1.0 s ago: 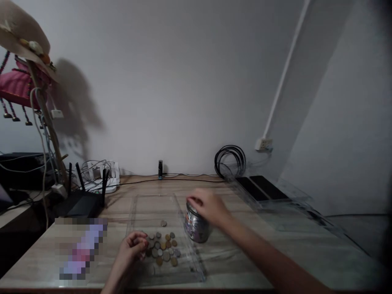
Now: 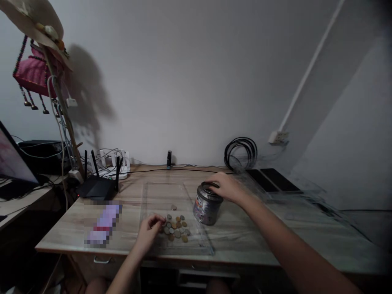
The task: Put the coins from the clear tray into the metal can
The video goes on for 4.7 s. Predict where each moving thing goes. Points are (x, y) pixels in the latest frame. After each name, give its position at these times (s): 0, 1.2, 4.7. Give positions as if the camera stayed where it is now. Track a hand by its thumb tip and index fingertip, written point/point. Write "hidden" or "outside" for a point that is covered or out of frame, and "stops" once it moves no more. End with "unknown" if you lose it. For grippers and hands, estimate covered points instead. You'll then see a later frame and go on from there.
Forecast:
left hand: (163, 222)/(164, 224) (160, 240)/(162, 243) (96, 263)/(99, 262)
right hand: (208, 190)/(202, 187) (170, 242)/(164, 240) (143, 252)/(144, 247)

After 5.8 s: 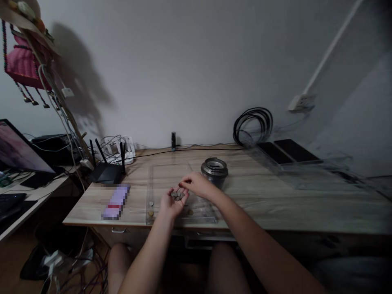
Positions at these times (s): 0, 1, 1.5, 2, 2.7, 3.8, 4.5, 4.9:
handful of silver coins: (178, 195) (187, 194) (186, 195) (187, 192) (189, 196) (185, 198) (183, 194) (178, 198)
left hand: (174, 189)/(179, 184) (181, 185)/(188, 182) (182, 187)/(189, 184) (179, 183)/(188, 179) (185, 186)/(195, 182) (180, 187)/(190, 183) (180, 185)/(190, 180) (177, 189)/(185, 184)
right hand: (182, 182)/(181, 185) (191, 182)/(190, 184) (217, 163)/(216, 165) (201, 180)/(196, 179) (212, 166)/(211, 168) (220, 158)/(219, 161) (193, 192)/(188, 194) (220, 160)/(220, 163)

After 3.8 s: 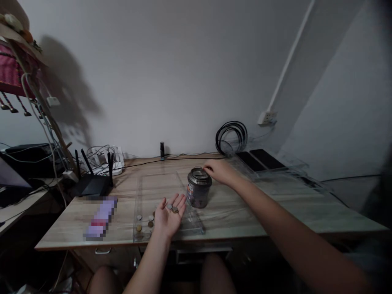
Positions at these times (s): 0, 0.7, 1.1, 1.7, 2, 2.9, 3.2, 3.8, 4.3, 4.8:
left hand: (168, 197)/(177, 193) (168, 196)/(177, 190) (165, 200)/(173, 194) (166, 198)/(175, 193) (166, 196)/(178, 194) (148, 219)/(149, 216) (161, 217)/(160, 212) (158, 213)/(158, 211) (140, 200)/(140, 201) (141, 210)/(145, 206)
right hand: (203, 168)/(203, 170) (179, 202)/(176, 204) (204, 170)/(204, 172) (199, 170)/(199, 171) (173, 211)/(169, 208) (197, 173)/(195, 174) (168, 211)/(167, 208) (166, 218)/(164, 214) (162, 223)/(158, 218) (154, 209)/(153, 207)

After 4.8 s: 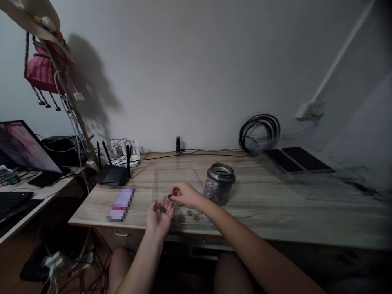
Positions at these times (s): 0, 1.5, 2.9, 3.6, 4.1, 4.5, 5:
handful of brass coins: (162, 209) (158, 211) (202, 205) (199, 208) (197, 209) (194, 209) (191, 209)
left hand: (159, 200)/(163, 197) (159, 203)/(161, 199) (203, 200)/(207, 196) (197, 197)/(203, 196) (193, 196)/(203, 194) (185, 192)/(197, 190) (186, 195)/(197, 194)
right hand: (171, 201)/(171, 199) (169, 202)/(170, 200) (219, 165)/(217, 168) (202, 204)/(200, 205) (222, 168)/(221, 170) (197, 210)/(192, 209) (225, 166)/(222, 169)

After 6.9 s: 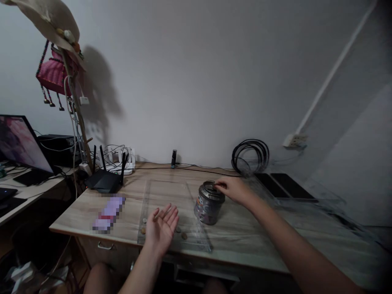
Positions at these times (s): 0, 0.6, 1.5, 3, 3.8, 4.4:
left hand: (161, 207)/(169, 203) (157, 208)/(158, 205) (161, 209)/(163, 209) (168, 214)/(168, 210) (153, 221)/(157, 221) (154, 221)/(157, 220)
right hand: (216, 185)/(215, 186) (207, 184)/(204, 182) (171, 219)/(167, 216) (215, 185)/(214, 187) (170, 213)/(167, 212) (210, 184)/(208, 184)

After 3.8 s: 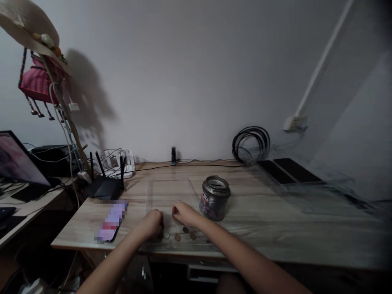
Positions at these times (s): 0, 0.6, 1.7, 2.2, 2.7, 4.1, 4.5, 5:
small silver coin: (186, 229) (186, 229) (215, 182) hidden hidden hidden hidden hidden
small brass coin: hidden hidden (176, 207) (214, 179) hidden hidden hidden hidden
small silver coin: hidden hidden (166, 235) (166, 235) (166, 235) (186, 198) (214, 178) hidden
left hand: (159, 227)/(163, 226) (159, 228)/(163, 226) (178, 205)/(174, 201) (185, 198)/(186, 194) (150, 220)/(151, 221) (186, 194)/(185, 194) (185, 206)/(186, 203) (166, 222)/(169, 222)
right hand: (176, 216)/(173, 215) (213, 181)/(211, 182) (214, 181)/(213, 182) (213, 183)/(212, 185) (187, 212)/(184, 212) (188, 196)/(186, 199) (214, 180)/(213, 182) (211, 226)/(207, 227)

